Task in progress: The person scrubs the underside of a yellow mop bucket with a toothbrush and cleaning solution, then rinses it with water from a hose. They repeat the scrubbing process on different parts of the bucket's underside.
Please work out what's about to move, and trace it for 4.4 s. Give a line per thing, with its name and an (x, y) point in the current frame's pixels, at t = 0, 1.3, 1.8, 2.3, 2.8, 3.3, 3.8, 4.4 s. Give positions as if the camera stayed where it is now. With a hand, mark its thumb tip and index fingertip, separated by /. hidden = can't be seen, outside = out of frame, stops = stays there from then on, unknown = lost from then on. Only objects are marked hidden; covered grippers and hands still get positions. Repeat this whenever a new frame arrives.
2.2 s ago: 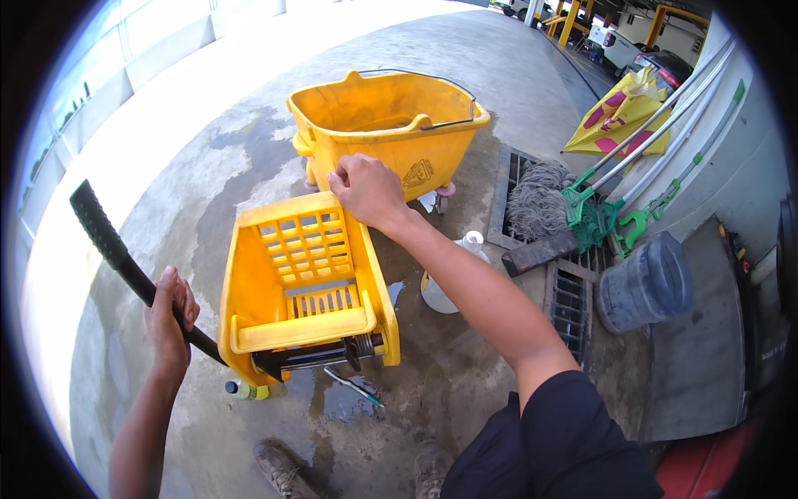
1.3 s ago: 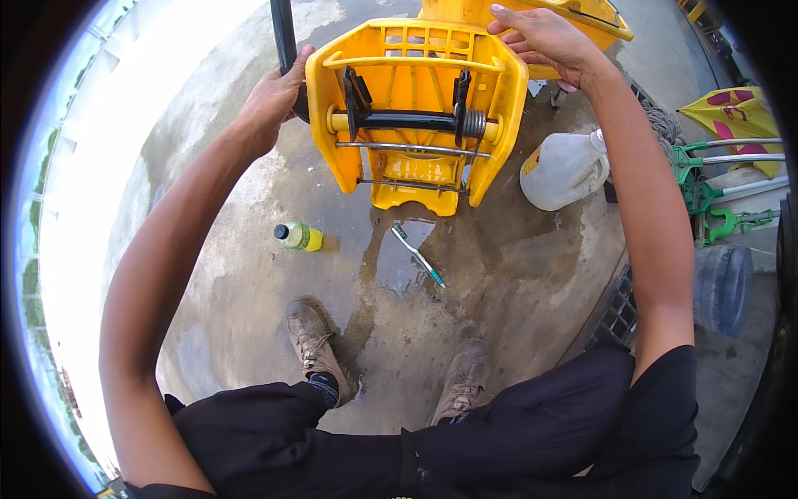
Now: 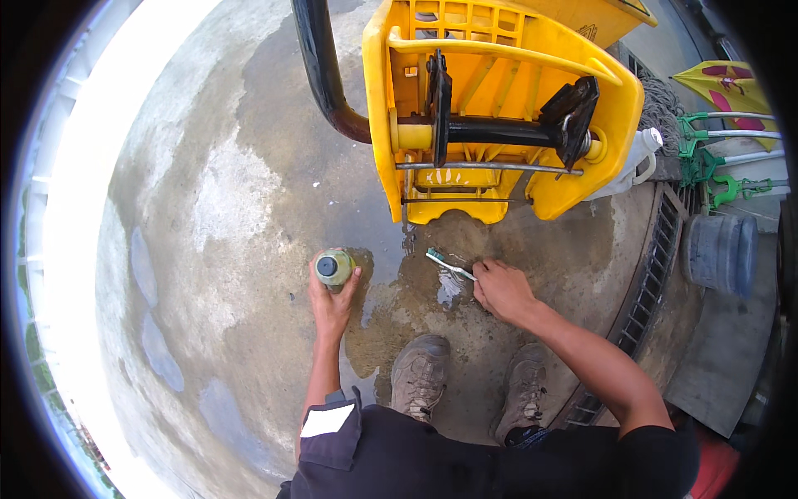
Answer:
small bottle of yellow cleaning solution: (334, 268) (466, 190) (459, 197) (455, 199) (455, 200) (452, 201) (448, 201) (450, 224)
white and teal toothbrush: (456, 269) (492, 209) (476, 213) (477, 211) (480, 205) (475, 202) (477, 202) (502, 203)
left hand: (362, 272)/(335, 252) (463, 216)/(449, 177) (456, 223)/(440, 182) (452, 224)/(431, 192) (454, 226)/(432, 191) (449, 227)/(427, 193) (451, 224)/(426, 194) (458, 245)/(435, 208)
right hand: (477, 284)/(481, 271) (491, 222)/(483, 227) (475, 225)/(467, 234) (480, 220)/(473, 229) (479, 216)/(478, 219) (476, 210)/(462, 220) (480, 214)/(466, 229) (496, 211)/(493, 223)

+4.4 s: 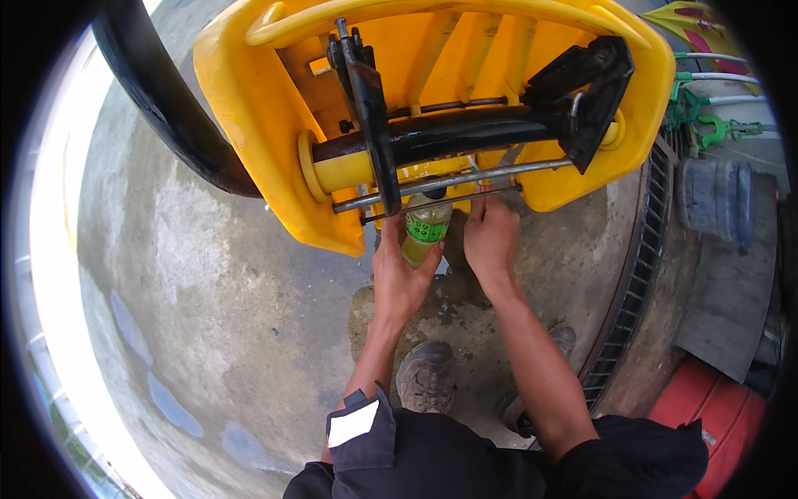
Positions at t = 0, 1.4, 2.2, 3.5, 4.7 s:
yellow mop wringer with black handle: (431, 115) (431, 115) (431, 115) (471, 95) (471, 109)
small bottle of yellow cleaning solution: (425, 226) (443, 269) stops
white and teal toothbrush: (481, 186) (476, 195) (484, 192) (484, 179) (492, 163)
left hand: (440, 244)/(405, 207) (426, 289)/(442, 241) (428, 218)/(436, 204) (483, 183)/(484, 188) (463, 190)/(460, 171)
right hand: (476, 194)/(474, 207) (478, 217)/(484, 225) (483, 205)/(489, 202) (490, 199)/(486, 204) (494, 179)/(500, 184)

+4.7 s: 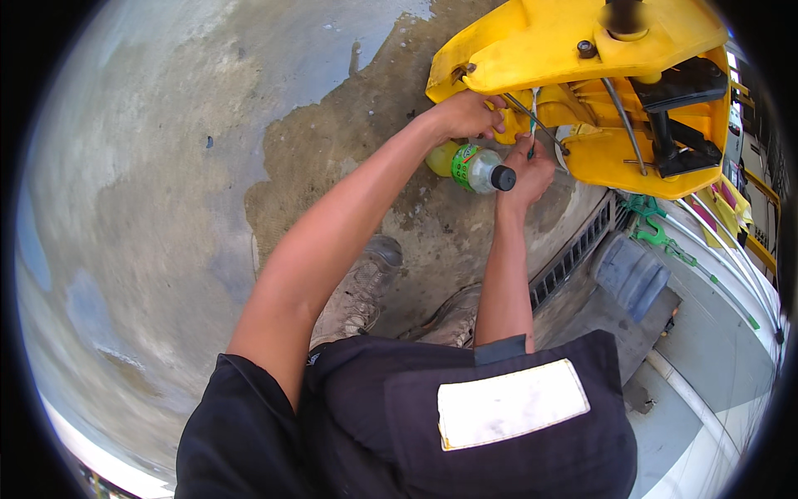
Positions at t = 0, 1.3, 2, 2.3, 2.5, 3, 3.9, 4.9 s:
yellow mop wringer with black handle: (586, 87) (586, 80) (534, 56) (512, 43) (510, 43) (507, 46) stops
white and teal toothbrush: (534, 125) (538, 146) (521, 131) (520, 129) (522, 129) (521, 126) (532, 134) (534, 137)
left hand: (502, 124)/(499, 110) (496, 127)/(496, 122) (476, 115)/(478, 113) (483, 111)/(481, 110) (483, 113)/(481, 111) stops
right hand: (529, 136)/(523, 142) (529, 160)/(520, 166) (514, 147)/(507, 157) (515, 147)/(509, 156) (513, 144)/(509, 153) (509, 142)/(503, 151) (516, 150)/(513, 154) (518, 149)/(517, 153)

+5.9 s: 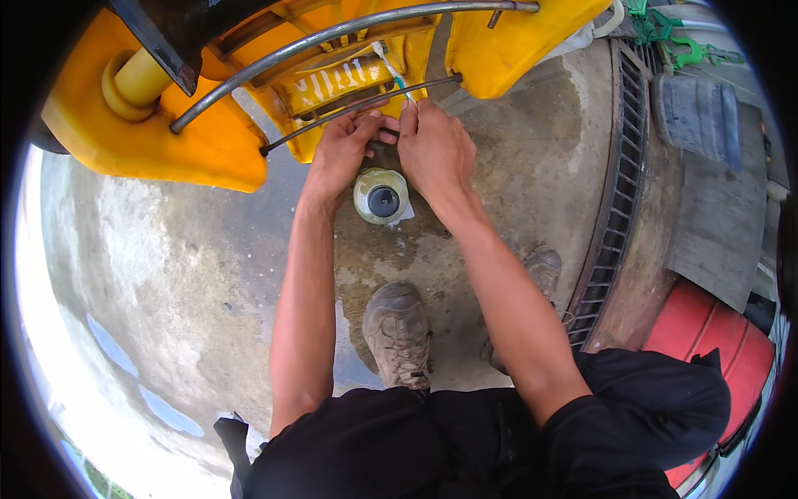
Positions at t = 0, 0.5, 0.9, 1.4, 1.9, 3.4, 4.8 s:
small bottle of yellow cleaning solution: (380, 196) (380, 196) (380, 196) (380, 196) (380, 196) (307, 240) (321, 234)
white and teal toothbrush: (399, 81) (405, 84) (403, 80) (403, 78) (403, 85) (303, 139) (297, 121)
left hand: (381, 114)/(388, 105) (376, 113)/(388, 106) (381, 113)/(391, 109) (383, 113)/(389, 108) (364, 178)/(374, 138) (334, 265)/(279, 218) (255, 214)/(291, 133)
right hand: (413, 102)/(418, 118) (416, 104)/(409, 127) (410, 101)/(396, 136) (405, 93)/(400, 131) (401, 104)/(400, 139) (306, 154)/(308, 196) (308, 141)/(301, 110)

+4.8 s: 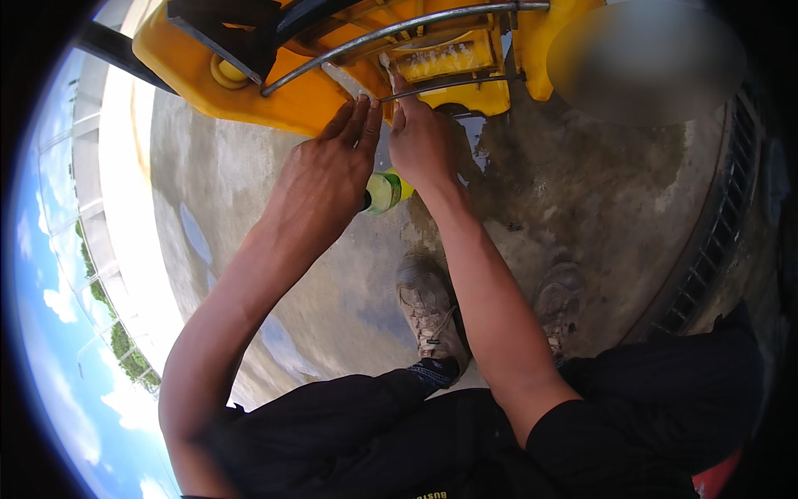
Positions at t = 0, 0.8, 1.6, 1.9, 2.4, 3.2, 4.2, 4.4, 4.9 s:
white and teal toothbrush: (394, 91) (398, 88) (417, 84) (381, 99) (385, 94) (385, 105) (376, 100) (390, 108) (386, 109)
left hand: (333, 159)/(374, 102) (360, 153)/(370, 100) (357, 157)/(367, 102) (362, 159)/(369, 104) (363, 153)/(372, 100) (365, 157)/(371, 101) (356, 156)/(370, 105) stops
right hand: (400, 110)/(400, 82) (407, 100)/(401, 75) (410, 96)/(406, 107) (385, 98)/(375, 117) (392, 80)/(385, 110) (395, 101)/(391, 136) (390, 109)/(385, 145) (393, 108)/(389, 139) (389, 115)/(385, 149)

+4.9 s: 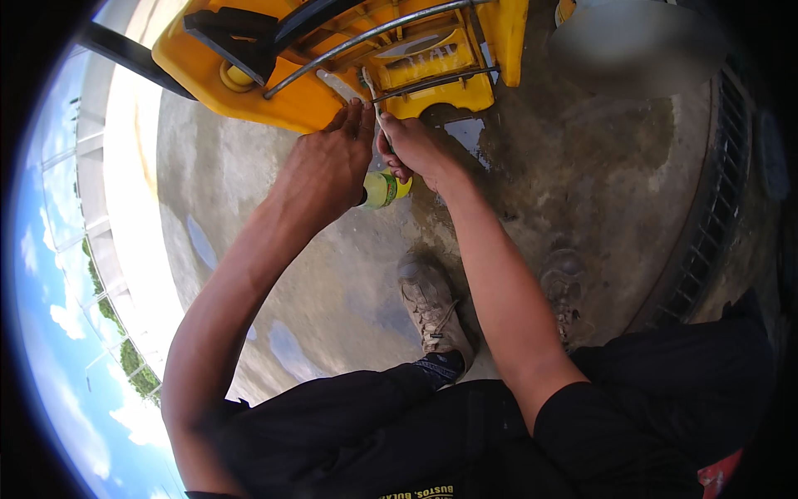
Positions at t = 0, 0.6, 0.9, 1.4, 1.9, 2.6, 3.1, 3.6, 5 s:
white and teal toothbrush: (378, 112) (381, 124) (368, 118) (358, 124) (363, 118) (371, 128) (371, 121) (390, 133) (396, 141)
left hand: (352, 152)/(365, 103) (343, 152)/(362, 102) (344, 178)/(378, 138) (280, 127)/(280, 114) (260, 84)/(258, 98) (262, 75)/(277, 93) (259, 77)/(276, 97) (259, 75)/(278, 95) (265, 75)/(282, 93)
right hand: (381, 118)/(379, 150) (374, 113)/(363, 134) (362, 112)/(352, 131) (346, 129)/(351, 152) (349, 127)/(364, 139) (360, 133)/(367, 153) (360, 132)/(368, 150) (374, 147)/(386, 154) (388, 158)/(400, 167)

